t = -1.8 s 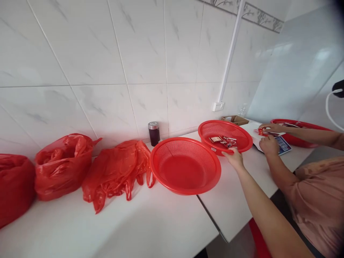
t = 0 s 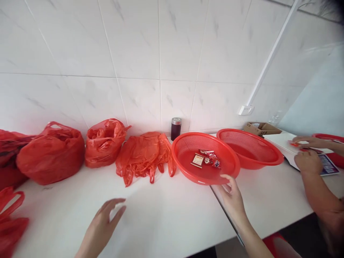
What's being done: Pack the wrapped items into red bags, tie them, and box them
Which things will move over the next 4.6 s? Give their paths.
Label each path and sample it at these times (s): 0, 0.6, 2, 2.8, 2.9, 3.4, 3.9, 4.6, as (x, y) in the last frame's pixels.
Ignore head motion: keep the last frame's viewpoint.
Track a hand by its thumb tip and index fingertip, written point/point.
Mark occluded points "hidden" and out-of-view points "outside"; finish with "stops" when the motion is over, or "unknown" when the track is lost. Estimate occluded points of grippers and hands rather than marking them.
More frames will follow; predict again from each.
red plastic bag: hidden (143, 156) (143, 192) (147, 219) (144, 218) (149, 222) (149, 218) (156, 216)
left hand: (123, 207)/(123, 201) (123, 173)/(120, 171) (132, 202)/(134, 198) (117, 218)/(127, 205) (116, 213)/(124, 203) (119, 216)/(122, 220) (117, 222)/(126, 191) (118, 220)/(129, 199)
right hand: (217, 182)/(222, 176) (190, 203)/(190, 196) (163, 201)/(149, 192) (186, 195)/(177, 197) (183, 193)/(174, 192) (177, 234)/(162, 205) (162, 222)/(154, 217) (187, 224)/(169, 199)

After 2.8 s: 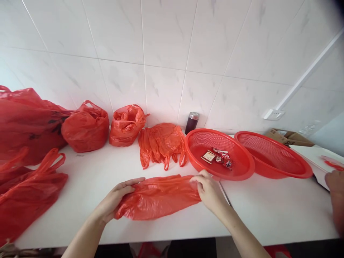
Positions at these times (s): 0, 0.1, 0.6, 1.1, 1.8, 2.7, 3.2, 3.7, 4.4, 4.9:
red plastic bag: (159, 197) (156, 196) (159, 200) (160, 198) (165, 197) (173, 229) (172, 195) (171, 188) (173, 190) (170, 192)
dark red biscuit packet: (209, 156) (209, 156) (209, 156) (209, 156) (209, 156) (208, 157) (199, 146) (185, 176) (187, 189) (187, 189)
left hand: (137, 189)/(145, 181) (136, 185)/(143, 179) (138, 189)/(140, 193) (135, 193)/(143, 169) (135, 192)/(145, 177) (149, 223)/(156, 204) (158, 185)/(155, 168) (166, 187)/(157, 164) (168, 183)/(160, 165) unknown
right hand: (199, 184)/(190, 185) (197, 182)/(188, 179) (185, 216)/(173, 189) (175, 202)/(168, 196) (196, 210)/(180, 185) (213, 164)/(204, 154) (197, 152)/(192, 146) (193, 183)/(187, 171) (202, 149)/(198, 145) (217, 161)/(216, 159)

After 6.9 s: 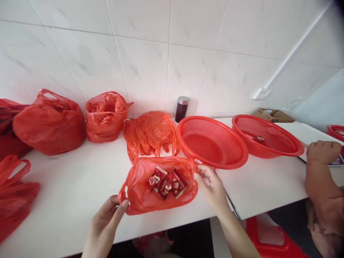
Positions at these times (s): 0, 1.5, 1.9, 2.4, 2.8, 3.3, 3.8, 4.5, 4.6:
red plastic bag: (160, 186) (148, 194) (156, 204) (155, 196) (157, 195) (152, 190) (143, 185) (141, 183) (137, 185)
dark red biscuit packet: (177, 183) (167, 189) (176, 204) (176, 200) (175, 198) (175, 194) hidden hidden hidden
bunch of red and white wrapped candies: (160, 182) (146, 191) (154, 203) (159, 189) (159, 189) (157, 189) hidden hidden hidden
right hand: (197, 172)/(196, 166) (194, 168)/(195, 144) (190, 183)/(183, 166) (172, 188)/(164, 179) (170, 188)/(167, 175) (198, 162)/(191, 153) (195, 124)/(190, 108) (145, 173)/(146, 169) (143, 180)/(141, 172)

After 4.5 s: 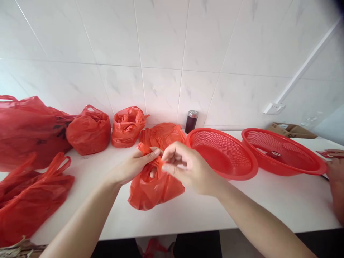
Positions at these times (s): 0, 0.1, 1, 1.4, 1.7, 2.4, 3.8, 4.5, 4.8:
red plastic bag: (154, 185) (151, 186) (161, 195) (157, 196) (161, 196) (165, 185) (163, 193) (162, 193) (159, 195)
left hand: (160, 152)/(158, 166) (161, 162)/(161, 172) (129, 187)/(138, 190) (143, 183)/(147, 177) (152, 175)/(154, 179) (155, 165)/(154, 167) (155, 173)/(152, 185) (143, 173)/(141, 186) (137, 174)/(139, 183)
right hand: (165, 165)/(166, 163) (164, 169)/(163, 163) (172, 173)/(182, 180) (162, 189)/(171, 183) (173, 190)/(176, 186) (181, 179)/(179, 176) (177, 185)/(176, 184) (182, 179)/(190, 189) (183, 179)/(190, 189)

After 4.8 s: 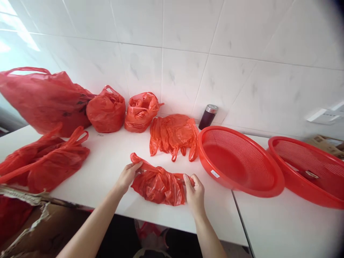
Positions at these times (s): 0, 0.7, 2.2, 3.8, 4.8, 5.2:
red plastic basket: (312, 172) (312, 172) (312, 172) (153, 146) (235, 151) (232, 147)
red plastic bag: (159, 186) (142, 178) (74, 153) stops
bunch of pink and red wrapped candies: hidden hidden hidden (177, 153) (239, 163) (235, 160)
left hand: (141, 160)/(142, 169) (144, 170)/(147, 168) (132, 170)/(127, 161) (138, 179)/(139, 172) (143, 175)/(142, 165) (143, 175)/(142, 166)
right hand: (186, 176)/(192, 188) (189, 181)/(193, 178) (188, 183)/(187, 184) (201, 184)/(206, 180) (228, 176)/(234, 169) (177, 160)/(176, 156)

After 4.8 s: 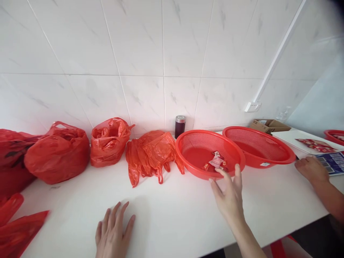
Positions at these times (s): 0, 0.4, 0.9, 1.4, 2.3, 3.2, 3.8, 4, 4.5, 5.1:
red plastic basket: (210, 154) (206, 152) (206, 152) (206, 152) (206, 152) (206, 152) (206, 152) (206, 152) (208, 164) (207, 165)
red plastic bag: (153, 154) (153, 155) (151, 184) (146, 188) (145, 211) (154, 216) (153, 224) (154, 226) (157, 228) (162, 222)
bunch of pink and red wrapped candies: (216, 163) (212, 161) (212, 161) (212, 161) (212, 161) (212, 161) (212, 161) (212, 161) (198, 181) (213, 171)
left hand: (129, 217)/(126, 204) (129, 218)/(126, 205) (136, 219)/(127, 201) (128, 219)/(131, 218) (114, 210)/(114, 186) (105, 226)/(109, 209) (123, 235)/(125, 210) (122, 236)/(124, 211) (126, 236)/(128, 215) (131, 231)/(134, 210)
right hand: (211, 180)/(214, 171) (163, 182)/(161, 178) (138, 225)/(132, 210) (166, 194)/(162, 190) (170, 214)/(157, 217) (190, 190)/(184, 185) (199, 181)/(196, 173) (206, 176)/(204, 170) (204, 187)/(192, 175) (205, 163)/(200, 163)

